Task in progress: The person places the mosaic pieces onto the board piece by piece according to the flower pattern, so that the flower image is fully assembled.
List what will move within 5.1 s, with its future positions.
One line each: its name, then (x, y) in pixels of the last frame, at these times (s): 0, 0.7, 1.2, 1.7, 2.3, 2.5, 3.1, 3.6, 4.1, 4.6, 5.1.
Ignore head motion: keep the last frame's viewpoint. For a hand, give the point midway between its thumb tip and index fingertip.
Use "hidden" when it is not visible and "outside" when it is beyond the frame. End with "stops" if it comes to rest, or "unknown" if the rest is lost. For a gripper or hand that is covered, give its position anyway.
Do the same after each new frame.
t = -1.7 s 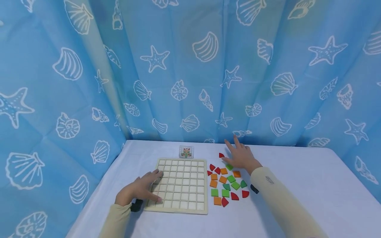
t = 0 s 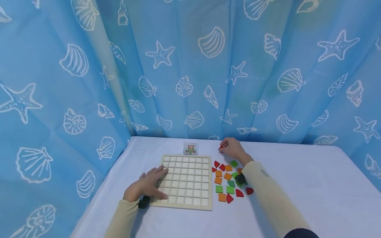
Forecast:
red quarter-circle tile: (220, 148) (204, 150) (198, 157) (196, 161) (191, 164) stops
right hand: (221, 146) (206, 148) (201, 154) (198, 155) (193, 160) (194, 161) (193, 163) (202, 156) (213, 157) (214, 164) (213, 166)

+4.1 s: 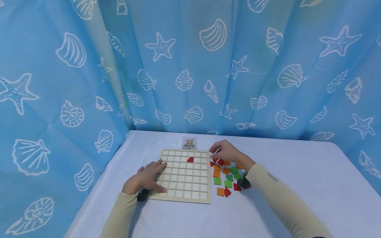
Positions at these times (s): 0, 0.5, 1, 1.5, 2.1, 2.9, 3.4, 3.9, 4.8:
small red triangle tile: (213, 164) (213, 164) (212, 164) (212, 163) (212, 161) (203, 151) (192, 150) (186, 156) (184, 158)
right hand: (211, 153) (212, 159) (212, 161) (212, 162) (212, 162) (204, 151) (194, 150) (188, 154) (185, 156)

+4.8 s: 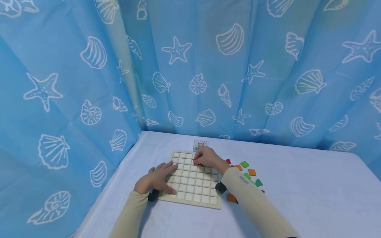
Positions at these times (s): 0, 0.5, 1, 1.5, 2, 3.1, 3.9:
right hand: (196, 159) (196, 160) (196, 160) (197, 159) (200, 156) (223, 154) (227, 159)

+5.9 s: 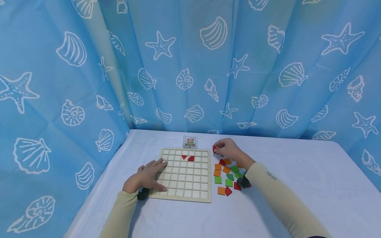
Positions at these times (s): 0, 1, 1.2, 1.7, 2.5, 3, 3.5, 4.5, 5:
red quarter-circle tile: (215, 149) (211, 148) (212, 148) (212, 149) (203, 145) (202, 148) (201, 148) (191, 148) (178, 152)
right hand: (216, 148) (210, 149) (212, 150) (212, 148) (203, 145) (202, 147) (201, 147) (194, 146) (180, 148)

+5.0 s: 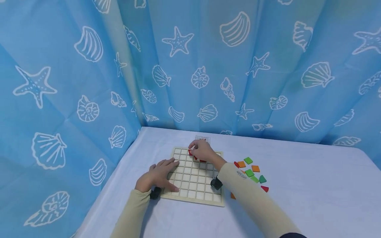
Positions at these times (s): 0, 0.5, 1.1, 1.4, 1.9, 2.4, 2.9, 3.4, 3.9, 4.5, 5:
orange square tile: (241, 164) (241, 164) (241, 164) (241, 164) (241, 164) (241, 164) (241, 164) (241, 164) (242, 163) (242, 163) (241, 150)
right hand: (192, 149) (191, 150) (191, 155) (191, 155) (197, 148) (224, 147) (235, 154) (239, 161) (239, 162) (239, 163) (240, 149)

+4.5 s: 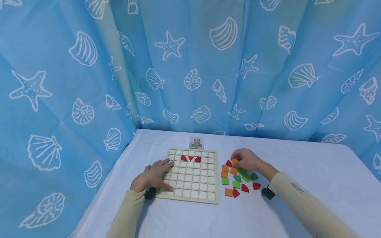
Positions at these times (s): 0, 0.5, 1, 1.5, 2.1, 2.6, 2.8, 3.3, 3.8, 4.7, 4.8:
orange square tile: (235, 161) (233, 149) (230, 146) (215, 145) (196, 151) (183, 159) (182, 162) stops
right hand: (232, 162) (232, 148) (228, 144) (217, 143) (198, 148) (185, 157) (185, 158) (186, 161) (186, 161) (205, 154) (207, 153)

